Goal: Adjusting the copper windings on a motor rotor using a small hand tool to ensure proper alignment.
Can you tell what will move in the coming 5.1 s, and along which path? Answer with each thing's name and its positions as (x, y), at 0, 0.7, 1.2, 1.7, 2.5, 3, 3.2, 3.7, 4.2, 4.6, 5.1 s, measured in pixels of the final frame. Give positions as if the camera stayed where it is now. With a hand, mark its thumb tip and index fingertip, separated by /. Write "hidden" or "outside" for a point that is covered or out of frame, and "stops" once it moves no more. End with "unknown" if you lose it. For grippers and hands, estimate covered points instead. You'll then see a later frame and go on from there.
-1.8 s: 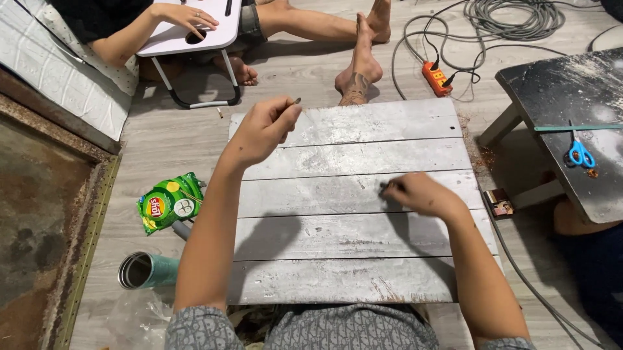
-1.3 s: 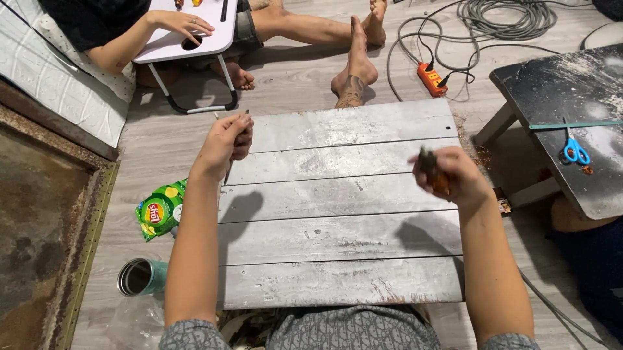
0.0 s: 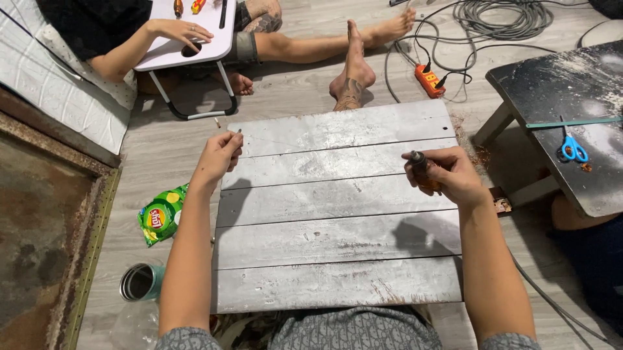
copper-wound motor rotor: (426, 175) (414, 210) (401, 183) (444, 155) (416, 195) (422, 180) (430, 183) (416, 187) stops
thin metal rod wrapped with copper wire: (229, 156) (232, 154) (225, 177) (225, 158) (195, 131) (219, 150) (260, 170) (302, 189) (303, 195) (316, 208) (307, 191)
left hand: (241, 133)/(243, 147) (237, 133)/(242, 144) (226, 147)/(231, 161) (226, 126)/(235, 144) (201, 106)/(207, 119) (232, 120)/(239, 131) (284, 148)/(286, 152) (328, 185)/(325, 184) (323, 193)/(324, 193) (329, 207)/(331, 207) (319, 188)/(320, 191)
right hand: (429, 167)/(412, 153) (414, 210)/(400, 203) (391, 190)/(394, 185) (433, 148)/(429, 149) (407, 203)/(403, 191) (414, 188)/(425, 181) (417, 191)/(429, 179) (344, 186)/(335, 186) (339, 190)/(335, 201) (339, 185)/(338, 188) (337, 197)/(335, 203)

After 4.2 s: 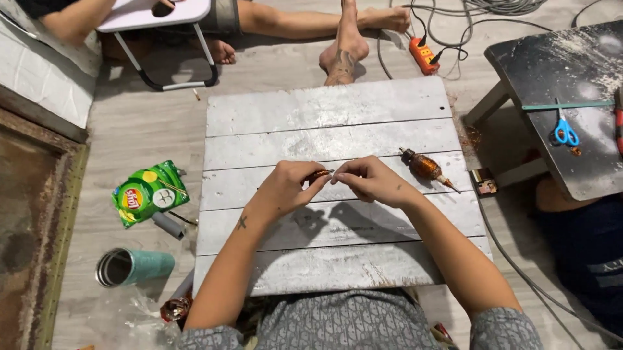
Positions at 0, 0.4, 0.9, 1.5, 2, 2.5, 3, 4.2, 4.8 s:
thin metal rod wrapped with copper wire: (305, 179) (316, 191) (308, 174) (309, 175) (310, 187) (318, 207) (317, 202) (308, 175) (315, 172)
left hand: (327, 177)/(326, 176) (330, 190)/(331, 190) (320, 170)/(321, 174) (323, 170)/(328, 174) (331, 187)/(338, 186) (324, 207)/(323, 211) (324, 198)/(321, 206) (319, 181)/(319, 175) (324, 174)/(322, 170)
right hand: (341, 173)/(337, 184) (340, 167)/(339, 170) (338, 179)/(335, 185) (342, 186)/(336, 190) (343, 184)/(343, 184) (345, 186)/(333, 184) (339, 183)/(326, 178) (336, 182)/(336, 181) (340, 175)/(338, 174)

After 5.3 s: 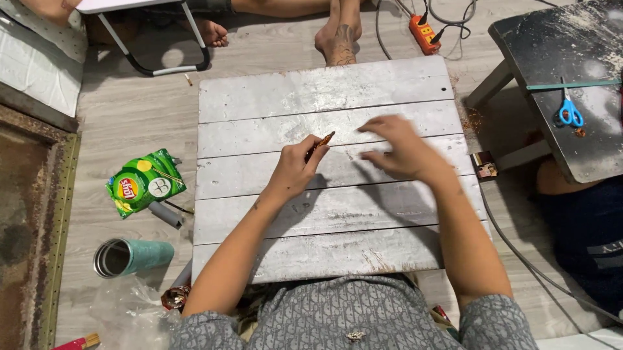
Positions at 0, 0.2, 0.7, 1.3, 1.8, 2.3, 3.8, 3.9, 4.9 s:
copper-wound motor rotor: (409, 157) (404, 159) (409, 155) (411, 164) (413, 170) (418, 169) (369, 158) (377, 146) (383, 138)
thin metal rod wrapped with copper wire: (311, 153) (312, 151) (309, 150) (308, 150) (308, 152) (307, 154) (267, 141) (268, 139) (273, 114)
left hand: (327, 145)/(327, 151) (327, 145)/(327, 153) (323, 141)/(322, 153) (321, 142)/(318, 155) (319, 144)/(319, 156) (315, 146)/(317, 162) (270, 124)/(271, 143) (274, 124)/(274, 143) (287, 103)/(284, 134)
right hand: (364, 157)/(360, 135) (385, 182)/(382, 148) (407, 173)/(396, 149) (403, 168)/(405, 167) (400, 177)/(406, 171) (401, 173)/(416, 166) (364, 157)/(370, 146) (373, 145)/(373, 130) (370, 145)/(378, 130)

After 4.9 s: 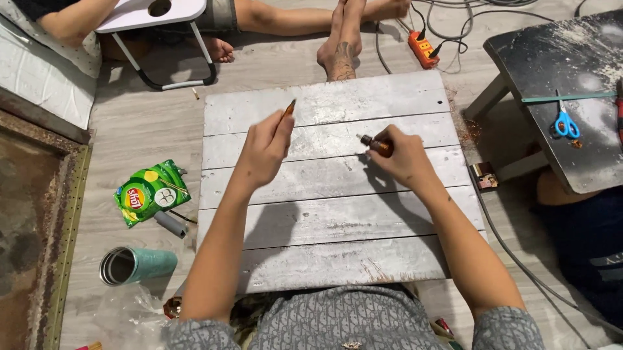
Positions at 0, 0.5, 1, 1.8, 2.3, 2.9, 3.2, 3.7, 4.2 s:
copper-wound motor rotor: (383, 148) (400, 146) (384, 154) (417, 150) (396, 147) (401, 152) stops
thin metal rod wrapped with copper wire: (277, 126) (246, 142) (249, 80) (184, 113) (233, 127) (289, 168) (313, 209) (305, 185) (295, 187)
left hand: (291, 115)/(288, 144) (253, 117)/(255, 138) (264, 60)/(262, 98) (179, 83)/(190, 100) (248, 114)/(252, 134) (309, 165)/(301, 173) (322, 210)/(317, 219) (316, 185)/(313, 190) (310, 188)/(307, 194)
right hand: (371, 155)/(379, 140) (378, 155)/(384, 139) (372, 164)/(377, 149) (405, 159)/(405, 143) (390, 154)/(398, 141) (334, 186)/(324, 201) (339, 183)/(326, 183) (336, 191)/(333, 203) (336, 195)/(331, 210)

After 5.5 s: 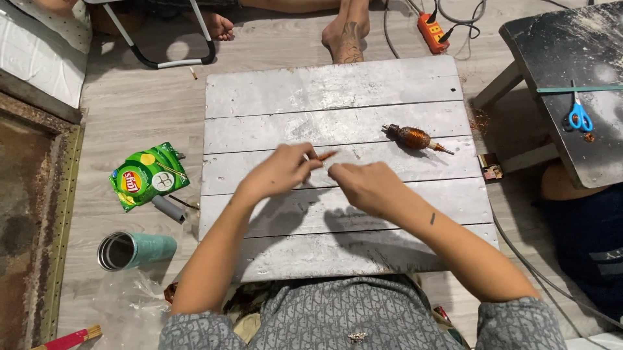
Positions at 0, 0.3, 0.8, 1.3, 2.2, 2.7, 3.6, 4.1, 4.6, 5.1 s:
thin metal rod wrapped with copper wire: (307, 163) (312, 185) (314, 163) (313, 157) (317, 164) (326, 173) (314, 157) (298, 156) (312, 161) (317, 154)
left hand: (315, 166)/(313, 172) (319, 181)/(318, 189) (322, 163)/(325, 172) (321, 154)/(324, 165) (326, 160)/(330, 167) (336, 170)/(336, 185) (316, 143)/(320, 163) (288, 136)/(297, 152) (309, 148)/(323, 157) (315, 143)/(326, 145)
right hand: (342, 172)/(332, 174) (342, 166)/(334, 168) (340, 164)/(336, 172) (348, 164)/(344, 169) (341, 160)/(344, 166) (344, 156)/(341, 162) (341, 152)/(335, 151) (311, 185)/(302, 190) (321, 178)/(305, 177) (322, 175)/(318, 165)

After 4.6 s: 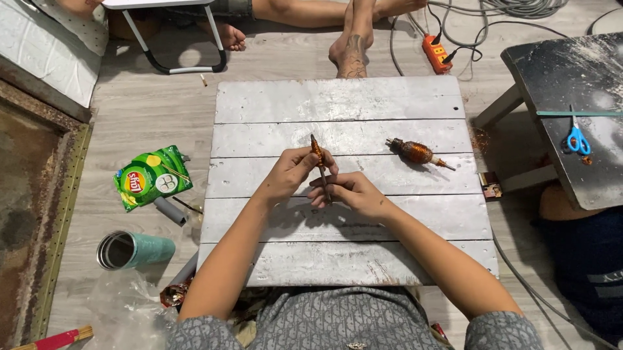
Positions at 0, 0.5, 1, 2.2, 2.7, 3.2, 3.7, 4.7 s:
left hand: (320, 155)/(333, 164) (326, 150)/(336, 153) (321, 147)/(332, 148) (313, 147)/(329, 152) (314, 146)/(331, 150) (321, 149)/(334, 147) (324, 153)/(334, 156) (330, 155)/(338, 156)
right hand: (328, 186)/(313, 183) (330, 182)/(326, 172) (333, 171)/(333, 165) (335, 175)/(324, 182) (334, 175)/(320, 179) (333, 179)/(330, 169) (336, 180)/(326, 188) (335, 176)/(332, 169)

